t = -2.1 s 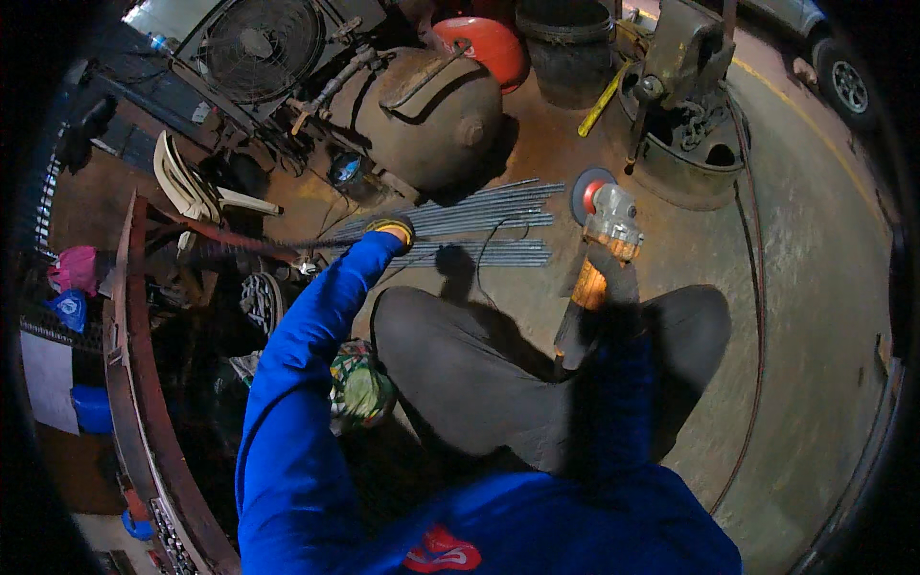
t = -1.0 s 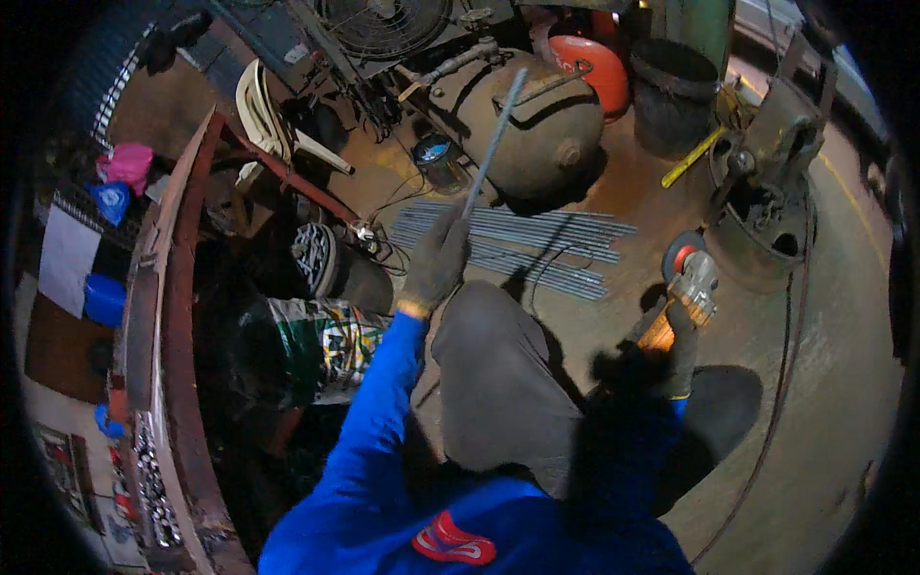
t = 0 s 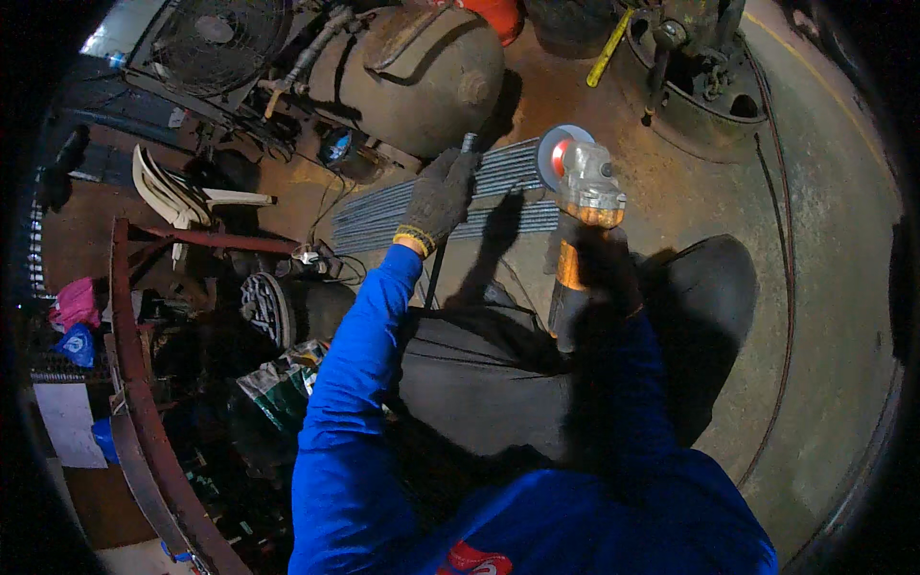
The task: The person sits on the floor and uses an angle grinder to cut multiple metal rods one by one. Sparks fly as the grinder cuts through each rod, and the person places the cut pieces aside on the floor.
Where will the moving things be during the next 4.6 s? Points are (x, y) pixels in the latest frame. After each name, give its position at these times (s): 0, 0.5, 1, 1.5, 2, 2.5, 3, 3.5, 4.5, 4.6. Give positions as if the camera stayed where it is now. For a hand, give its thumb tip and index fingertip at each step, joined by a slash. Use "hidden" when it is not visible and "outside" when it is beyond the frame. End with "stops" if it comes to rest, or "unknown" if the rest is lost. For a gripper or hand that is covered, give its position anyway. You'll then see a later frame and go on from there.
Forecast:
orange and grey angle grinder: (581, 233) (575, 239) (569, 239) stops
ribbed steel rod: (448, 220) (483, 234) (491, 238) stops
left hand: (469, 162)/(471, 166) (506, 196)/(494, 204) (513, 203)/(505, 209) (503, 204)/(501, 196) (507, 208)/(504, 200) stops
right hand: (573, 239)/(567, 233) (573, 224)/(559, 214) (552, 227)/(549, 222) (555, 226)/(548, 220) (554, 223)/(549, 220) (556, 230)/(548, 223) (555, 237)/(543, 227) (553, 228)/(551, 219) stops

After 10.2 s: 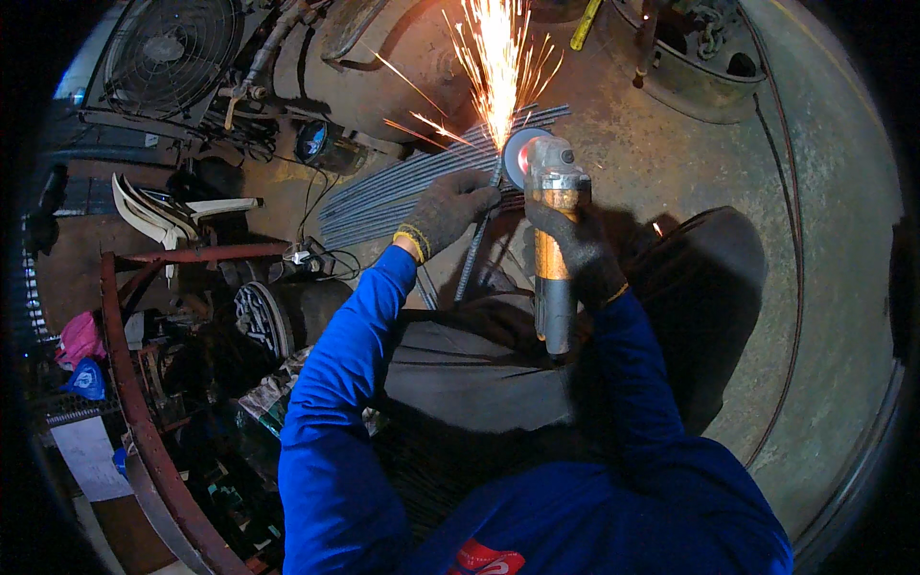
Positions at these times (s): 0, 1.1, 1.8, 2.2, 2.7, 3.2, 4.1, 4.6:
ribbed steel rod: (479, 227) (476, 228) (477, 231) (458, 237) (468, 232) (475, 234) (465, 235) (474, 237)
left hand: (494, 198)/(492, 193) (488, 198)/(487, 192) (490, 196)/(491, 195) (471, 200)/(477, 206) (475, 203)/(481, 196) (489, 192)/(490, 190) (474, 214)/(478, 202) (485, 195)/(493, 197)

